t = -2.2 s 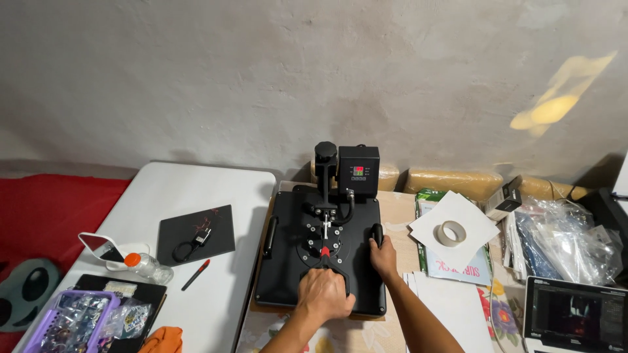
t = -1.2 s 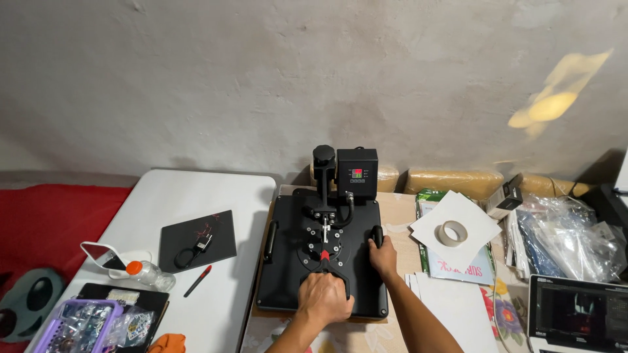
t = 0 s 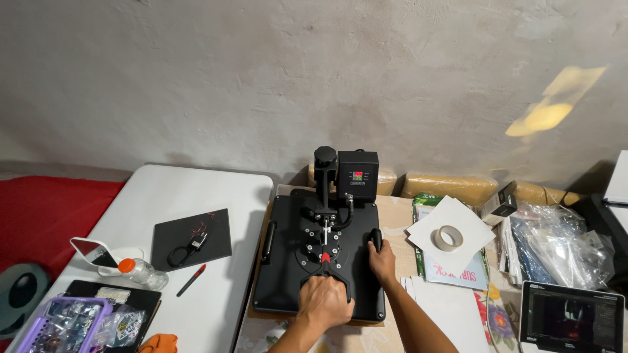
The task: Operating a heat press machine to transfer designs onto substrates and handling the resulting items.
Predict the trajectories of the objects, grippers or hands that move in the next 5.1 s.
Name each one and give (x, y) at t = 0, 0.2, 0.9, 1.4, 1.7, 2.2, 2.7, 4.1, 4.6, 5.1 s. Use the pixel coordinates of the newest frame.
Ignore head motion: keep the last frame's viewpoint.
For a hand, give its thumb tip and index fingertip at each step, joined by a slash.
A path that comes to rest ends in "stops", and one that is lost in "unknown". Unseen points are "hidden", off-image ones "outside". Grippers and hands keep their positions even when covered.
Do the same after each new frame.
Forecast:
right hand: (371, 241)/(374, 246) (371, 242)/(374, 246) (370, 242)/(375, 245) (371, 240)/(383, 231) (372, 238)/(383, 233) (378, 232)/(391, 232) (369, 241)/(376, 239) stops

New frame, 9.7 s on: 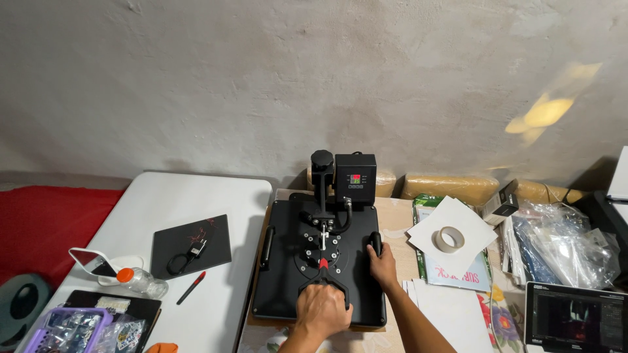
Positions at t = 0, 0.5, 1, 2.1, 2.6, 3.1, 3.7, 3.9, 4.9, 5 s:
left hand: (348, 303)/(334, 307) (348, 302)/(334, 307) (347, 302)/(332, 308) (362, 301)/(333, 310) (357, 295)/(333, 308) stops

